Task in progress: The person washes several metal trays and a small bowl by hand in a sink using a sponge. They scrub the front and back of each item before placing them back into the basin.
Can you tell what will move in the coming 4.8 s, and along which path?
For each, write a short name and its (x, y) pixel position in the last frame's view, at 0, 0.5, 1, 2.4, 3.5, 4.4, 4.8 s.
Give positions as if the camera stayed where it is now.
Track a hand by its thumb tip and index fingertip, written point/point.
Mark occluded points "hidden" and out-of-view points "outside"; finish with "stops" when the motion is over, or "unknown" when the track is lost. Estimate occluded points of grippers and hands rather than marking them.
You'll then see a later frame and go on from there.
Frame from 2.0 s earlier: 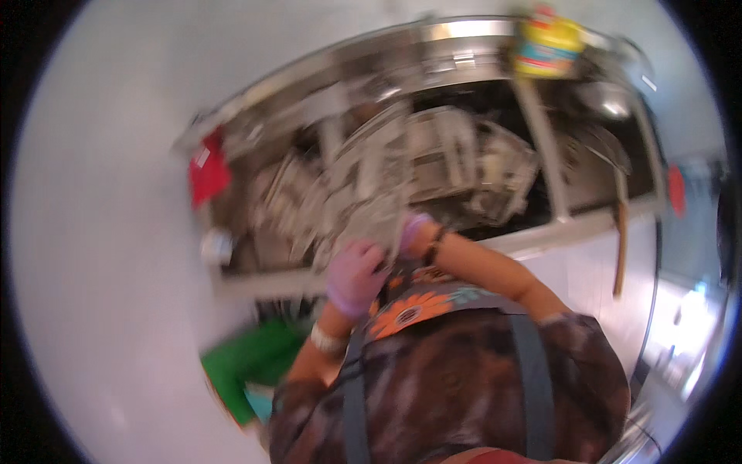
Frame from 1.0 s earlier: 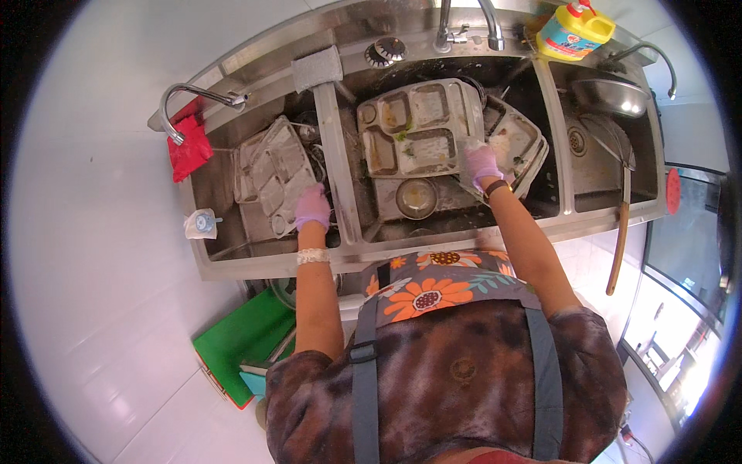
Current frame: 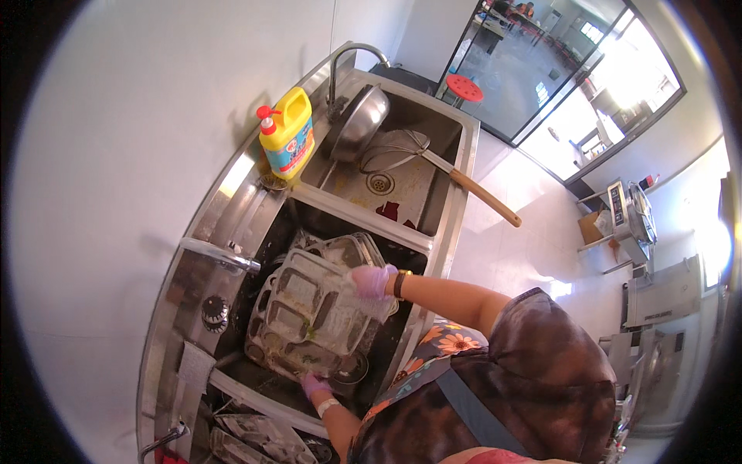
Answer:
metal compartment tray: (311, 316) (308, 313) (312, 320) (317, 334) stops
gray dishwashing sponge cloth: (372, 297) (360, 296) (346, 330) (288, 296) (293, 316) (308, 350) (342, 302)
left hand: (327, 371)/(324, 369) (334, 374)/(332, 372) (355, 381)/(352, 374) (335, 382)/(314, 379) (336, 384)/(313, 386) (330, 384)/(311, 383) (319, 382)/(313, 379)
right hand: (356, 292)/(361, 287) (354, 309)/(349, 295) (354, 344)/(332, 338) (283, 297)/(271, 288) (298, 321)/(283, 309) (310, 361)/(297, 352) (340, 311)/(330, 307)

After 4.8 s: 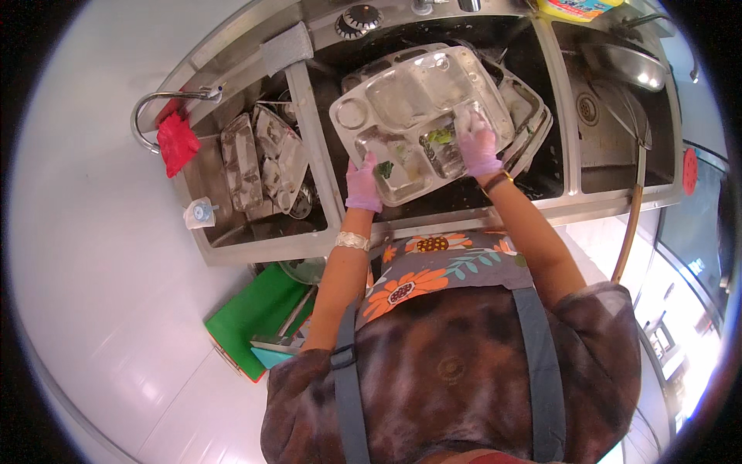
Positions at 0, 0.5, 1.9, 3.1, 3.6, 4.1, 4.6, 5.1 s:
metal compartment tray: (420, 123) (426, 105) (282, 163) (262, 159) stops
metal compartment tray: hidden hidden (389, 110) (389, 110) (400, 102) (397, 101) (399, 93) (391, 93)
gray dishwashing sponge cloth: (467, 125) (352, 112) (391, 135) (446, 132) (457, 139) (462, 134) (458, 127) (431, 131)
left hand: (372, 154)/(369, 147) (377, 161)/(371, 139) (278, 225)/(278, 218) (388, 165)/(385, 147) (393, 168)/(383, 161) (390, 167)/(383, 163) (387, 160)/(379, 154) (385, 161)/(378, 152)
right hand: (458, 128)/(454, 116) (369, 142)/(370, 138) (387, 137)/(382, 121) (448, 128)/(458, 131) (462, 137)/(467, 138) (474, 137)/(471, 131) (465, 122)/(471, 120) (442, 125)/(445, 118)

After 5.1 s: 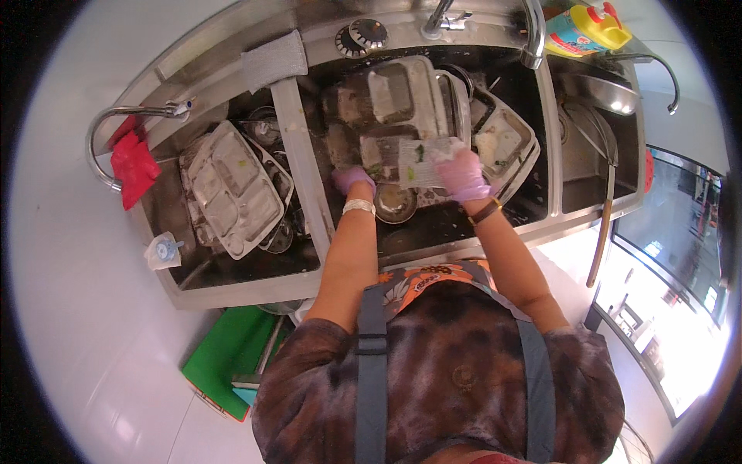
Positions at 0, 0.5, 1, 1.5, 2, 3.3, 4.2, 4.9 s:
metal compartment tray: (385, 122) (450, 141) (444, 162) (440, 165) (459, 168) (450, 153) (463, 148) (463, 152)
gray dishwashing sponge cloth: (427, 162) (514, 143) (454, 153) (457, 118) (432, 120) (378, 158) (382, 179) (440, 201)
left hand: (365, 189)/(355, 179) (390, 171)/(388, 159) (393, 206)/(392, 202) (393, 217)/(388, 214) (386, 211)/(360, 186) (365, 189)/(350, 167) (360, 162)/(378, 160) (393, 184)/(384, 183)
right hand: (439, 157)/(441, 149) (532, 147)/(532, 141) (457, 164)/(457, 147) (457, 123)/(457, 107) (432, 127)/(424, 109) (380, 174)/(365, 159) (386, 208)/(374, 190) (433, 221)/(431, 207)

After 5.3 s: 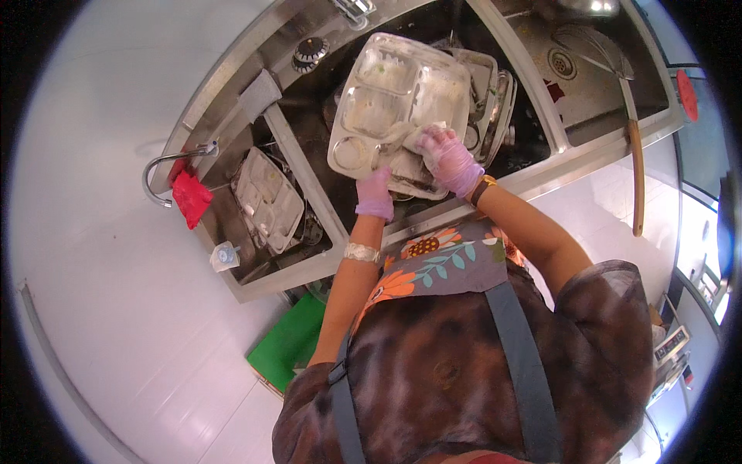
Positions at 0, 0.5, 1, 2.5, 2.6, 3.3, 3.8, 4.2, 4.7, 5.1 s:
metal compartment tray: (401, 114) (395, 125) (399, 130) (265, 201) (257, 201) stops
gray dishwashing sponge cloth: (427, 139) (436, 98) (393, 94) (368, 118) (368, 117) (382, 102) (379, 114) (399, 140) (401, 133) (482, 96)
left hand: (385, 173)/(384, 165) (383, 199)/(386, 180) (375, 210)/(382, 193) (298, 217)/(302, 214) (315, 208)/(317, 205) (393, 182)/(395, 177) (405, 179)/(408, 174) (411, 177)/(412, 176) (432, 182)/(435, 173) (415, 178)/(415, 174)
right hand: (425, 152)/(418, 138) (424, 109)/(422, 91) (388, 108)/(375, 91) (366, 122)/(371, 101) (364, 121)/(368, 101) (380, 105)/(389, 90) (391, 122)/(390, 110) (408, 134)/(408, 131) (398, 124)/(404, 112) (479, 93)/(488, 79)

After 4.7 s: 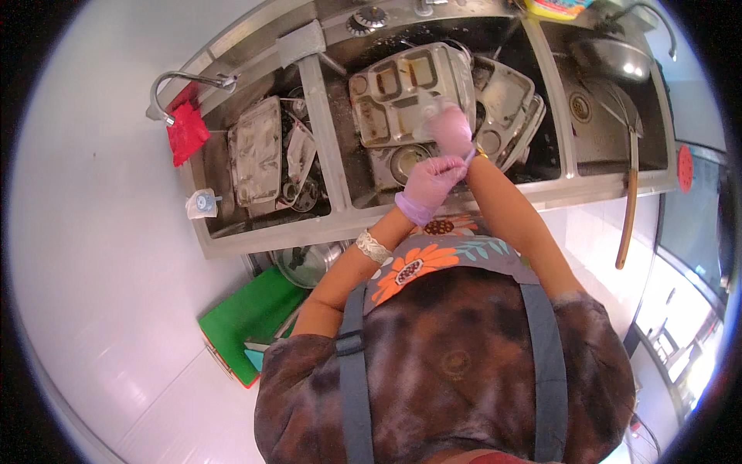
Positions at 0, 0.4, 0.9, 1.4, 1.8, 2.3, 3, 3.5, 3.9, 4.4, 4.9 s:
metal compartment tray with long slot: (502, 107) (502, 107) (501, 116) (526, 118) (560, 141) (459, 114) (394, 133) (385, 132) (380, 123) (387, 113) (386, 106)
gray dishwashing sponge cloth: (430, 121) (514, 110) (522, 122) (563, 138) (614, 187) (546, 93) (425, 127) (421, 125) (395, 178) (413, 160) (354, 122)
left hand: (460, 168)/(463, 162) (424, 170)/(424, 167) (485, 157)/(487, 159) (519, 176)/(523, 181) (488, 143)/(493, 145) (393, 136)/(403, 122) (361, 170)/(360, 164) (361, 174)/(360, 171) (358, 156)/(361, 160) (354, 148)/(366, 142) (387, 146)/(366, 116)
right hand: (431, 111)/(437, 103) (514, 106)/(523, 97) (517, 122)/(525, 126) (566, 124)/(564, 120) (619, 167)/(621, 157) (552, 99)/(555, 80) (430, 132)/(429, 119) (426, 137)/(420, 123) (410, 184)/(403, 164) (408, 174)/(405, 148) (353, 131)/(338, 107)

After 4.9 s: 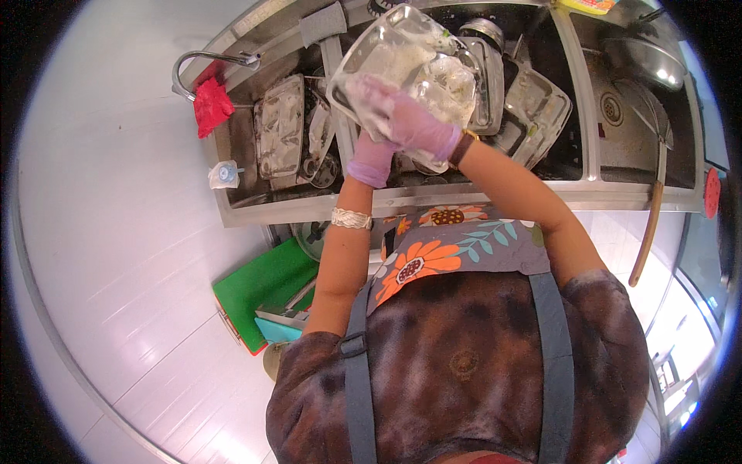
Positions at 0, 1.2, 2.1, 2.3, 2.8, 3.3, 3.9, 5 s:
metal compartment tray with long slot: (403, 87) (407, 80) (437, 94) (436, 95) (452, 87) (416, 91) (349, 83) (309, 124)
gray dishwashing sponge cloth: (368, 102) (492, 31) (525, 25) (484, 21) (427, 30) (407, 22) (389, 125) (534, 120)
left hand: (402, 128)/(382, 97) (375, 173)/(391, 161) (329, 150)/(333, 115) (374, 107)/(375, 86) (426, 89)/(427, 71) (383, 102)/(384, 83) (322, 119)/(313, 103) (318, 163)/(312, 162)
right hand: (366, 110)/(352, 87) (493, 28)/(514, 16) (502, 28)/(517, 8) (481, 35)/(492, 10) (426, 51)/(448, 25) (400, 43)/(409, 25) (401, 137)/(391, 103) (533, 126)/(527, 111)

